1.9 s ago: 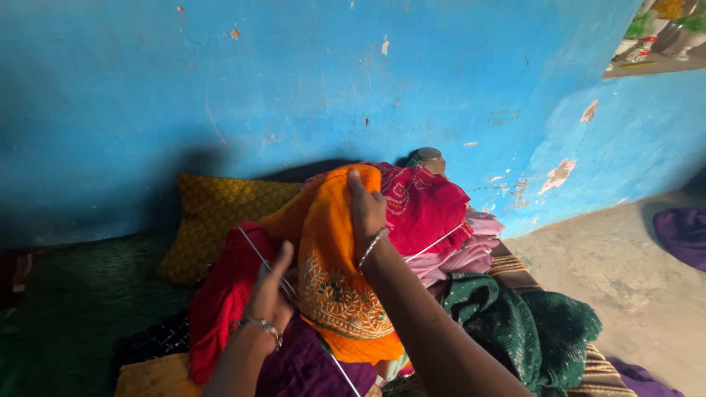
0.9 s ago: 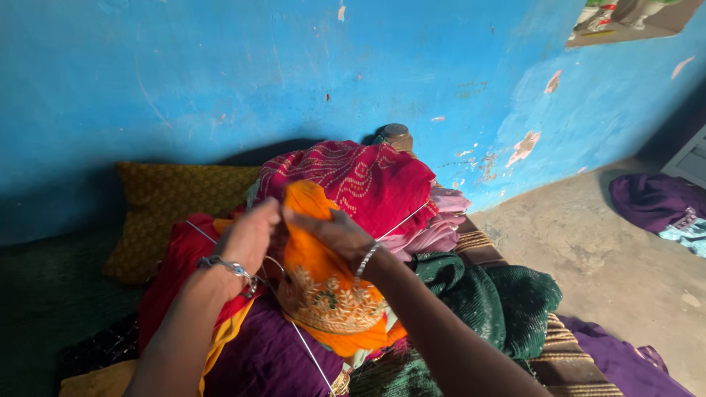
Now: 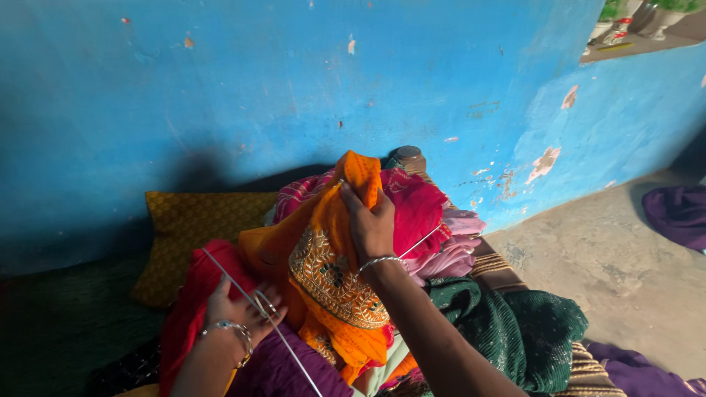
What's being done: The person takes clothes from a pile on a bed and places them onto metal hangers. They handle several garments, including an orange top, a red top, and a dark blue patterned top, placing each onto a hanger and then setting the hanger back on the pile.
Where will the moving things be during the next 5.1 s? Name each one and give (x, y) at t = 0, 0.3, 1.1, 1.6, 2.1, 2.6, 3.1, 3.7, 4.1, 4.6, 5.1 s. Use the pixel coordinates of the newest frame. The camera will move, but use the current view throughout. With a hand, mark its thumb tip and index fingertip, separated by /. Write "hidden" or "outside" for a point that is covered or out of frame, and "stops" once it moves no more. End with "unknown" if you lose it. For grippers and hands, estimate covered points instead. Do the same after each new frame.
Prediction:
orange embroidered cloth: (325, 259) (307, 264) (295, 233) (368, 275) (399, 280) stops
metal wire hanger: (260, 309) (240, 286) outside (132, 246) (182, 238) (175, 235) (173, 254) (173, 240) (86, 194) (62, 124) (113, 114)
red top: (193, 298) (179, 309) (32, 329) (139, 299) (205, 262) (205, 246) (202, 220) (219, 284) (109, 301) (74, 383) outside
dark blue sequined top: (130, 369) (130, 369) hidden hidden hidden hidden hidden hidden hidden outside (4, 215)
yellow embroidered top: hidden hidden hidden hidden hidden (190, 313) (205, 303) (219, 333) (221, 361) outside outside
left hand: (222, 274)/(264, 287) (203, 247)/(240, 263) outside/(42, 235) (103, 168)/(149, 206) (163, 178)/(186, 219) (152, 181)/(183, 219) (153, 188)/(188, 211) (142, 177)/(183, 207) (42, 116)/(94, 160) outside/(35, 112) (44, 124)/(123, 135)
right hand: (345, 185)/(343, 182) (338, 184)/(338, 177) (377, 6)/(387, 6) (413, 131)/(417, 128) (298, 252)/(298, 226) (244, 271)/(239, 246) (255, 222)/(254, 204) (268, 314)/(262, 255) (216, 298)/(150, 262) (126, 163)/(168, 180) (170, 129)/(167, 149)

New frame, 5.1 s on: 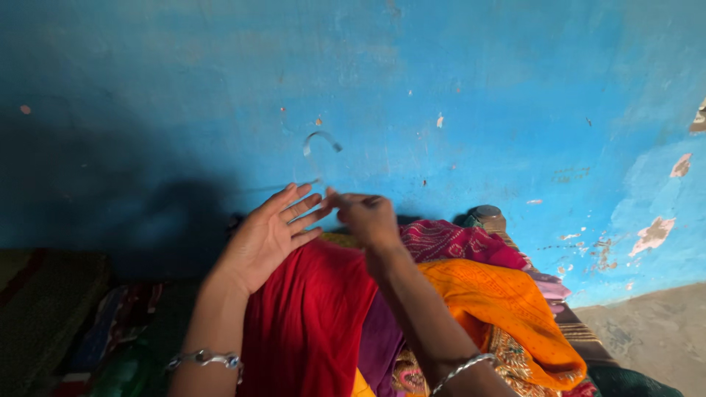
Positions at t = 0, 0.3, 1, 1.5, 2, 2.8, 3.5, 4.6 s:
metal wire hanger: (320, 182) (340, 125) (373, 146) (362, 168) (345, 187) (347, 183) (318, 124) (351, 172)
red top: (309, 314) (328, 255) (360, 253) (351, 275) (346, 286) (361, 296) (349, 256) (358, 301)
dark blue sequined top: (234, 229) (281, 205) (335, 198) (301, 226) (303, 235) (304, 341) (289, 326) (299, 354)
yellow embroidered top: (362, 386) (354, 368) (377, 353) (381, 347) (381, 386) outside (431, 354) outside
left hand: (287, 185)/(309, 190) (265, 221)/(266, 222) (336, 260)/(326, 260) (313, 319)/(309, 305) (305, 285)/(303, 273) (313, 227)/(287, 202) (314, 145)/(297, 146) (302, 216)/(283, 202)
right hand: (331, 188)/(326, 199) (357, 143)/(349, 155) (380, 168)/(371, 167) (383, 188)/(367, 189) (357, 203)/(351, 204) (360, 193)/(359, 194) (377, 194)/(411, 163) (367, 184)/(383, 189)

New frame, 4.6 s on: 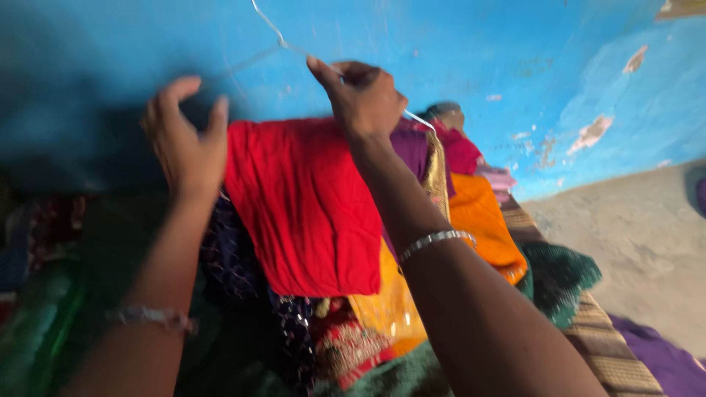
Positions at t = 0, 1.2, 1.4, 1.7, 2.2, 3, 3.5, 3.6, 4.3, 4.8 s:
metal wire hanger: (282, 45) (319, 64) (314, 65) (308, 69) (318, 73) (335, 82) (330, 85) (326, 83) (235, 3) (231, 40)
red top: (303, 210) (309, 180) (312, 181) (304, 178) (301, 185) (320, 207) (348, 246) (356, 247) (364, 118) (359, 138)
dark blue sequined top: (237, 270) (235, 201) (242, 199) (230, 175) (219, 161) (198, 108) (241, 128) (264, 145) (270, 190) (265, 203)
yellow embroidered top: (388, 303) hidden hidden hidden hidden (367, 307) (367, 328) (378, 331) hidden hidden
left hand: (224, 110)/(194, 89) (218, 174)/(215, 178) (238, 182)/(240, 190) (243, 179)/(224, 194) (205, 101)/(215, 111) outside outside outside (252, 44)/(253, 51) (284, 67)/(273, 59)
right hand: (306, 62)/(328, 73) (340, 82)/(355, 98) (335, 84)/(350, 98) (331, 88)/(346, 101) (340, 91)/(351, 105) (352, 97)/(362, 114) (345, 101)/(358, 116) (344, 100)/(357, 115) (264, 23)/(282, 46) (273, 50)/(285, 60)

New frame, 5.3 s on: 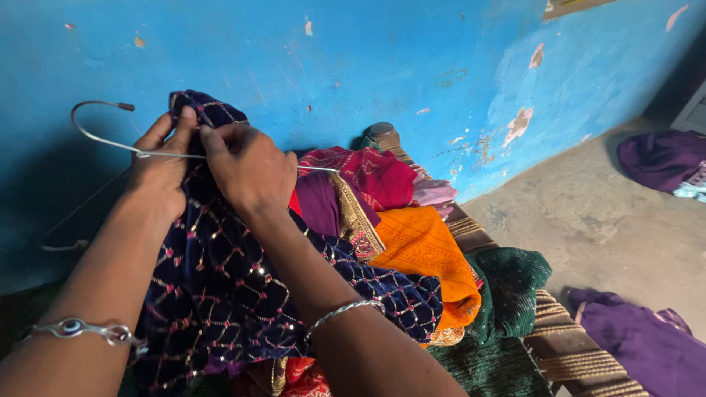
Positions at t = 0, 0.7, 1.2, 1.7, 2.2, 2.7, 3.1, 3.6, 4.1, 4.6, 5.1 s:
metal wire hanger: (141, 153) (188, 169) (164, 168) (155, 172) (182, 166) (145, 161) (187, 135) (191, 129) (196, 109) (210, 108) (173, 112)
red top: (295, 204) (285, 374) (272, 382) (282, 374) (287, 375) (264, 337) (326, 328) (292, 330) (281, 329) (282, 311) (275, 324)
dark blue sequined top: (232, 270) (255, 274) (245, 282) (238, 288) (247, 293) (237, 264) (230, 275) (240, 258) (230, 246) (255, 228) (237, 237)
yellow embroidered top: hidden hidden hidden hidden hidden hidden (340, 362) (338, 360) (332, 366) (335, 358) (343, 335)
left hand: (192, 123)/(192, 120) (230, 156)/(228, 145) (210, 147)/(213, 152) (205, 154)/(205, 154) (220, 187)/(207, 180) (175, 156)/(154, 140) (215, 160)/(194, 158) (220, 184)/(185, 175) (233, 129)/(210, 131) (273, 187)/(248, 148) (114, 109)/(170, 100)
right hand: (202, 130)/(225, 139) (278, 131)/(290, 140) (232, 141)/(260, 143) (209, 146)/(246, 137) (208, 167)/(238, 174) (173, 163)/(212, 180) (208, 135)/(244, 156) (216, 133)/(248, 158) (213, 110)/(244, 140) (235, 115)/(260, 144) (202, 115)/(238, 146)

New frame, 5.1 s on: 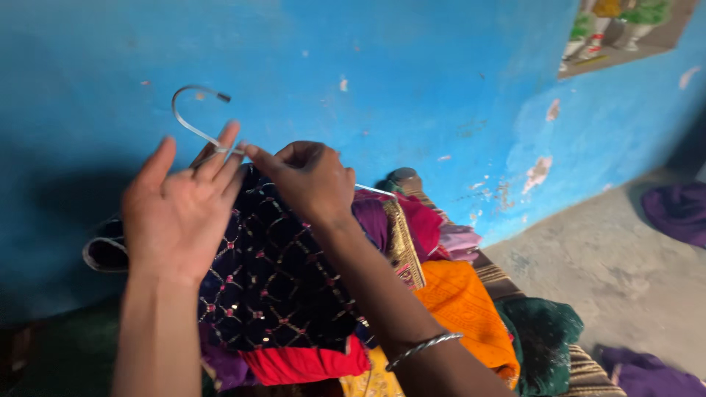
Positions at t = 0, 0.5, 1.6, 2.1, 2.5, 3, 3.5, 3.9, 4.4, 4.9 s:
metal wire hanger: (223, 149) (176, 143) (219, 200) (232, 179) (236, 202) (223, 197) (214, 216) (160, 200) (115, 192) (112, 202)
red top: (303, 364) outside outside (262, 383) (260, 386) outside outside (255, 381) (241, 385) (218, 395)
dark blue sequined top: (270, 270) (222, 310) (255, 313) (243, 283) (254, 286) (243, 295) (250, 316) (220, 302) (213, 294) (215, 297)
yellow embroidered top: (373, 380) outside outside outside outside outside outside outside outside outside
left hand: (175, 146)/(221, 138) (81, 148)/(151, 119) (188, 182)/(214, 186) (195, 268)/(168, 259) (197, 273)/(172, 278) (137, 276)/(122, 267) (214, 218)/(223, 213) (166, 203)/(169, 189) (116, 205)/(106, 182) (99, 215)/(106, 185)
right hand: (249, 152)/(277, 182) (220, 164)/(242, 141) (241, 216)/(264, 223) (254, 186)/(272, 200) (256, 197)/(272, 212) (240, 207)/(262, 214) (234, 222)/(251, 222) (248, 275)/(258, 248) (253, 300)/(295, 258) (267, 345)/(266, 328)

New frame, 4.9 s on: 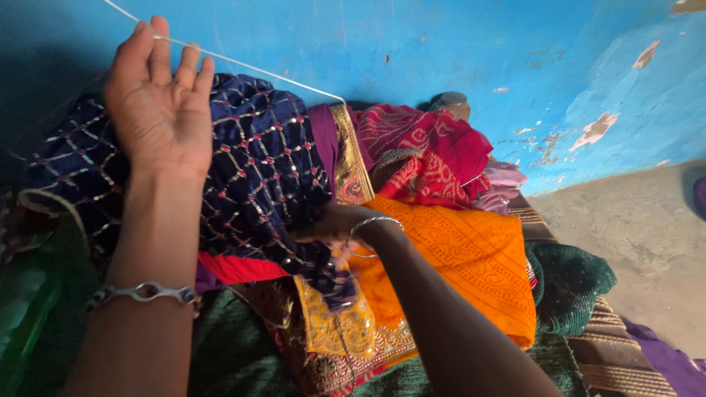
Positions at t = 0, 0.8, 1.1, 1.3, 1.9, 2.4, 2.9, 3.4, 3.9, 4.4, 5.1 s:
metal wire hanger: (152, 35) (167, 40) (179, 45) (169, 45) outside outside hidden hidden outside outside outside
red top: (243, 268) (244, 267) (214, 269) (213, 278) (188, 333) outside outside outside outside (222, 350) hidden
dark blue sequined top: (248, 176) (255, 183) (249, 199) (251, 201) (226, 205) (113, 221) outside outside (213, 115) (224, 111) (133, 131)
yellow embroidered top: (336, 320) (330, 316) (329, 331) (338, 347) hidden hidden outside outside outside (394, 325) (304, 144)
left hand: (139, 38)/(145, 19) (149, 31)/(164, 24) (158, 38)/(177, 31) (152, 35)/(172, 39) outside unknown
right hand: (292, 238)/(290, 226) (301, 129)/(342, 108) (238, 109)/(269, 105) (217, 79)/(236, 107) outside/(190, 37) outside outside outside (314, 341)/(329, 291) (398, 249)/(397, 242) (300, 50)/(271, 69)

